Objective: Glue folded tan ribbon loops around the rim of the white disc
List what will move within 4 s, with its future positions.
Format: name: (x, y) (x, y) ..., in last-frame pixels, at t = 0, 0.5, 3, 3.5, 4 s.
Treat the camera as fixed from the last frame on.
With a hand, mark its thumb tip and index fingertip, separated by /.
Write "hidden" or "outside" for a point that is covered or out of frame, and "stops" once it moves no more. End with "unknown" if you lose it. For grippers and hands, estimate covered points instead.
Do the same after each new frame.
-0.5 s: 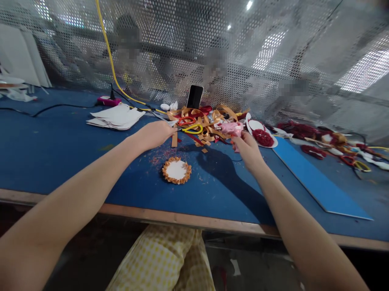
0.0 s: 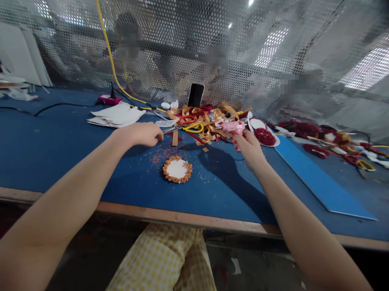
pink glue gun: (233, 128) (229, 134) (227, 136) stops
left hand: (157, 141)/(161, 142) (160, 143)/(162, 139) (167, 148)/(162, 151) (176, 141)/(172, 145) (172, 146)/(174, 149)
right hand: (232, 136)/(233, 138) (228, 140)/(233, 144) (227, 142)/(230, 146) stops

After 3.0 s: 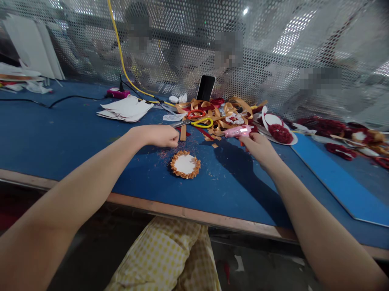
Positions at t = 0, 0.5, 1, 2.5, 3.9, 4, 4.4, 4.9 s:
left hand: (175, 142)/(170, 146) (184, 136)/(180, 140) (180, 141)/(182, 144) (174, 141)/(182, 145) (183, 146)/(182, 148) (182, 145)/(181, 147) (177, 143)/(177, 145) (179, 140)/(174, 144)

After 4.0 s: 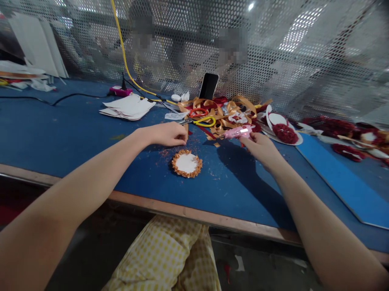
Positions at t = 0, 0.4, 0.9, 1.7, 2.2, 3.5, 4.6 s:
left hand: (184, 143)/(182, 146) (179, 141)/(178, 144) (181, 138)/(176, 143) (181, 140)/(181, 143) (172, 140)/(172, 143) (179, 137)/(188, 139) (170, 146)/(173, 146)

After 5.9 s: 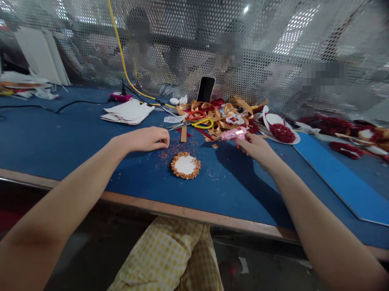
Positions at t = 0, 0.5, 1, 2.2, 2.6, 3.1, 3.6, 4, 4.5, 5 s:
left hand: (168, 146)/(165, 150) (177, 127)/(173, 128) (176, 133)/(176, 134) (152, 116)/(156, 115) (151, 112)/(155, 108) (167, 119)/(172, 113) (160, 124)/(163, 124) (159, 137)/(156, 139) (158, 136)/(154, 137) (67, 236)/(90, 219)

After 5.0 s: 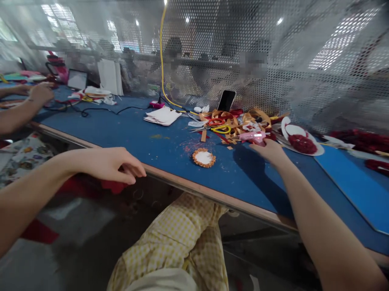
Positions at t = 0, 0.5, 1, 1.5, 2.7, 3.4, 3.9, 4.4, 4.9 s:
pink glue gun: (253, 137) (254, 137) (252, 138) (253, 137) (249, 146) stops
left hand: (136, 180)/(143, 177) (168, 128)/(176, 137) (194, 113)/(197, 110) (202, 119)/(206, 116) (192, 95)/(204, 109) (189, 120)/(188, 124) (186, 121)/(185, 124) (192, 122)/(190, 126) (208, 137)/(209, 141)
right hand: (249, 146)/(258, 147) (249, 146)/(258, 147) (249, 147)/(256, 148) (250, 147)/(256, 148) (180, 138)/(182, 135) (262, 118)/(264, 126) (310, 195)/(322, 194) (326, 185)/(348, 189) (252, 157)/(265, 159)

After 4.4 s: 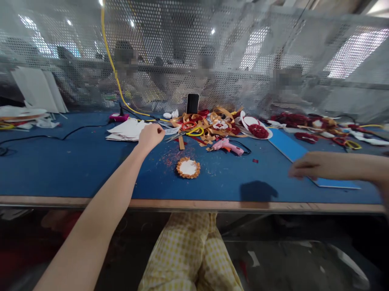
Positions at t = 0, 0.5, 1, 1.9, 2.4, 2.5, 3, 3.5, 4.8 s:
pink glue gun: (224, 145) (224, 144) (228, 136) (224, 139) (224, 139) (224, 139) (220, 133) hidden (239, 145)
left hand: (165, 132)/(164, 136) (186, 144)/(188, 148) (199, 149)/(201, 152) (201, 149)/(206, 152) (202, 149)/(207, 152) (202, 149)/(206, 152) (200, 148)/(206, 152) stops
right hand: (285, 163)/(298, 162) (228, 152)/(238, 152) (227, 145)/(231, 142) (226, 147)/(229, 142) (228, 146)/(229, 143) (229, 146)/(229, 142) (230, 141)/(224, 128) unknown

